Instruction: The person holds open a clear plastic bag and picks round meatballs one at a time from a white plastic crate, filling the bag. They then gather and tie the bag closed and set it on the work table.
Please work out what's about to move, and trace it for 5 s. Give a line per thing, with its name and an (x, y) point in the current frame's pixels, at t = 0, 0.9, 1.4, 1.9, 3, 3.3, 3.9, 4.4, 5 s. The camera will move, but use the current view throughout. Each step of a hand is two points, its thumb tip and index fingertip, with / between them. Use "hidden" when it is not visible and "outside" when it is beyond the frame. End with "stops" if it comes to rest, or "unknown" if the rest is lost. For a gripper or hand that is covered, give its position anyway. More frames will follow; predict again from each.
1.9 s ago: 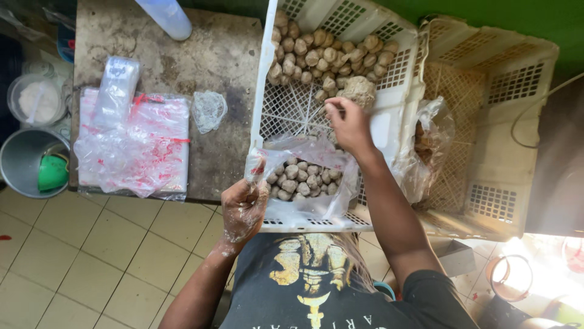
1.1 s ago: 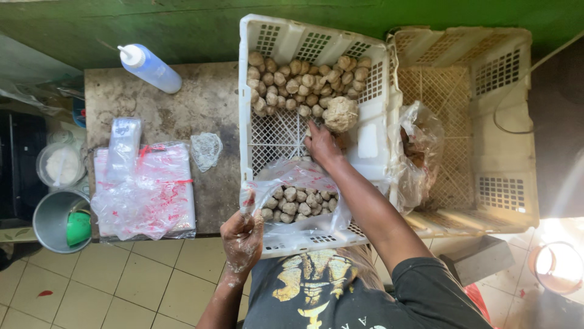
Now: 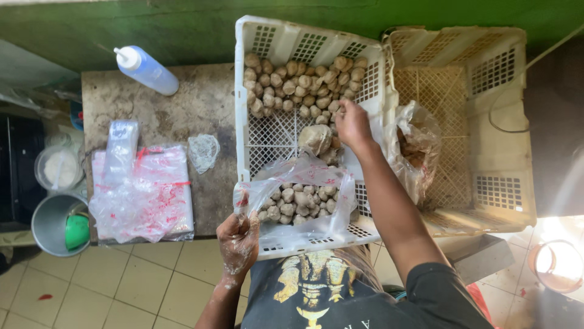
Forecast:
small meatballs: hidden hidden hidden (332, 119) (334, 221) (294, 210) hidden hidden hidden
small meatballs: hidden hidden hidden hidden hidden hidden hidden (341, 127) (298, 218)
left hand: (256, 215)/(250, 220) (254, 220)/(242, 197) (252, 218)/(242, 196) (253, 219)/(242, 196) (256, 219)/(253, 206) (266, 228)/(253, 240) (248, 217)/(243, 203) (253, 220)/(244, 201) (253, 221)/(245, 203)
right hand: (336, 109)/(339, 102) (287, 215)/(283, 198) (337, 123)/(333, 97) (326, 124)/(331, 107) (327, 217)/(315, 224) (300, 205)/(281, 202) (337, 134)/(340, 109) (333, 134)/(332, 124) (282, 227)/(273, 207)

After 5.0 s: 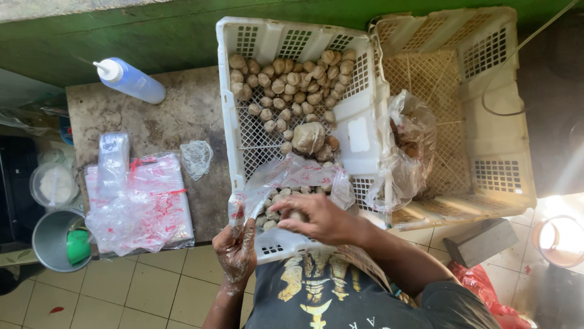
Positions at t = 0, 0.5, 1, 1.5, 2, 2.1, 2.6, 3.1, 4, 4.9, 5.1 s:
clear plastic bag of meatballs: (290, 190) (299, 199) (290, 198) (290, 196) (294, 195) (294, 197) (287, 190) (290, 198) (288, 197) (294, 195) (295, 197)
small meatballs: hidden hidden hidden hidden (294, 116) (296, 148) hidden hidden hidden hidden hidden
left hand: (251, 223)/(242, 205) (251, 222)/(240, 204) (245, 222)/(233, 203) (246, 217)/(234, 198) (248, 217)/(235, 196) (250, 218)/(236, 197) (255, 220)/(245, 203) (256, 219)/(251, 206) (261, 222)/(254, 209) (264, 218)/(255, 202) (260, 217)/(250, 199)
right hand: (281, 227)/(270, 208) (317, 113)/(324, 105) (290, 129)/(304, 128) (285, 131)/(296, 118) (291, 116)/(286, 112) (293, 158)/(287, 148) (278, 227)/(273, 205) (282, 137)/(275, 116) (295, 216)/(285, 191) (307, 135)/(319, 108) (302, 132)/(309, 107)

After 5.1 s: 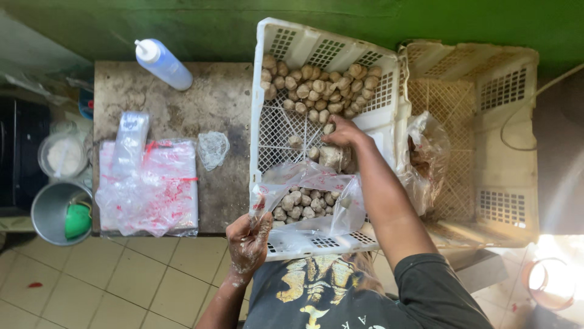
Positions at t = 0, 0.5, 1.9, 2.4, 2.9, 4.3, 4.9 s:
clear plastic bag of meatballs: (307, 201) (302, 203) hidden hidden (279, 212) (312, 200) (310, 201)
small meatballs: (328, 129) (335, 188) hidden hidden hidden hidden hidden
right hand: (317, 140)/(326, 117) (325, 202)/(325, 185) (313, 129)/(314, 127) unknown

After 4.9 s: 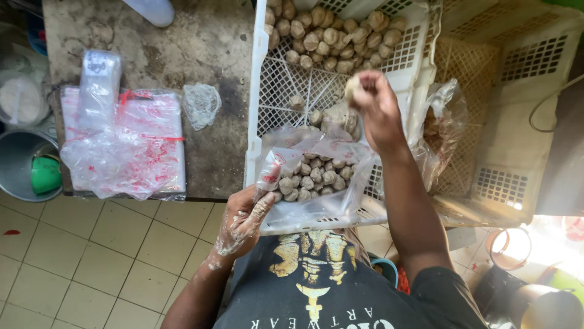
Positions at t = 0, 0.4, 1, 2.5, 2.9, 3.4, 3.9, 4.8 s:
clear plastic bag of meatballs: (312, 174) (308, 172) (300, 175) (299, 168) (303, 170) (306, 172) (304, 172) (296, 169)
left hand: (272, 197)/(275, 196) (270, 185)/(270, 186) (274, 182)/(275, 180) (257, 179)/(264, 179) (260, 177)/(266, 179) (251, 173)/(261, 175) (248, 175)/(255, 183) (243, 180)/(252, 179)
right hand: (352, 91)/(354, 80) (315, 101)/(315, 93) (316, 177)/(310, 158) (292, 176)/(288, 158) (324, 98)/(327, 90) (352, 99)/(343, 96) (318, 89)/(323, 79) (289, 190)/(288, 154)

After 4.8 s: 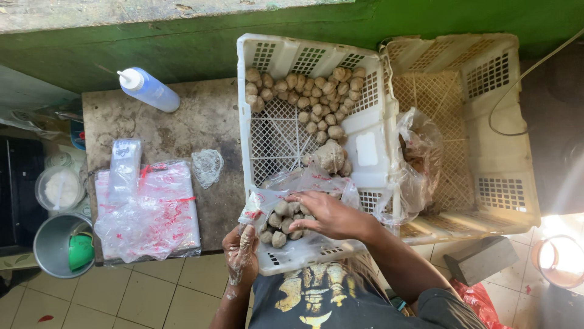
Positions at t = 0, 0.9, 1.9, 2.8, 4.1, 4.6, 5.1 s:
clear plastic bag of meatballs: (297, 210) (298, 209) (297, 206) (302, 213) (308, 201) (307, 140) (306, 161)
left hand: (250, 227)/(258, 226) (243, 225)/(250, 224) (243, 227)/(251, 216) (255, 240)/(263, 231) (277, 184)/(298, 176) (194, 147)/(217, 131) (253, 212)/(254, 188)
right hand: (289, 230)/(284, 197) (304, 141)/(296, 116) (282, 237)/(266, 224) (305, 156)/(301, 146) (321, 210)/(326, 156) (377, 127)/(380, 117) (331, 223)/(331, 193)

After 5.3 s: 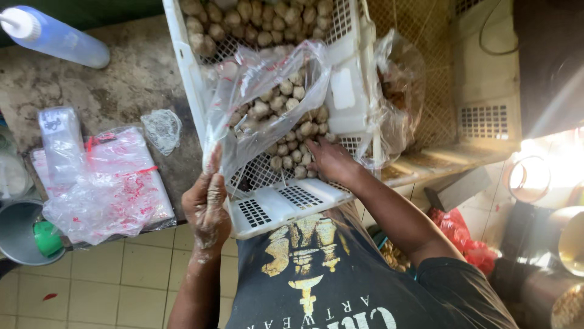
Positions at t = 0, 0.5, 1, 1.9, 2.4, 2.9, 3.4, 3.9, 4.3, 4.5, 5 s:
small meatballs: hidden (300, 121) (269, 112) hidden hidden hidden hidden hidden hidden hidden hidden
small meatballs: hidden hidden hidden (316, 130) (304, 124) hidden hidden hidden hidden hidden hidden
small meatballs: hidden hidden hidden hidden hidden hidden (302, 140) (295, 98) hidden hidden hidden
left hand: (219, 177)/(214, 152) (250, 170)/(246, 147) (243, 168)/(238, 144) (243, 164)/(237, 140) (240, 168)/(235, 144) (239, 173)/(234, 149) (236, 172)/(231, 149) (233, 173)/(228, 150) (232, 176)/(227, 153) (231, 177)/(225, 154) (236, 170)/(232, 145)
right hand: (310, 167)/(308, 142) (296, 127)/(287, 113) (282, 103)/(272, 93) (308, 141)/(307, 132) (292, 86)/(271, 99) (307, 159)/(306, 133) (295, 148)/(292, 133) (297, 91)/(286, 83) (321, 146)/(330, 140) (330, 155)/(329, 134) (324, 155)/(324, 139)

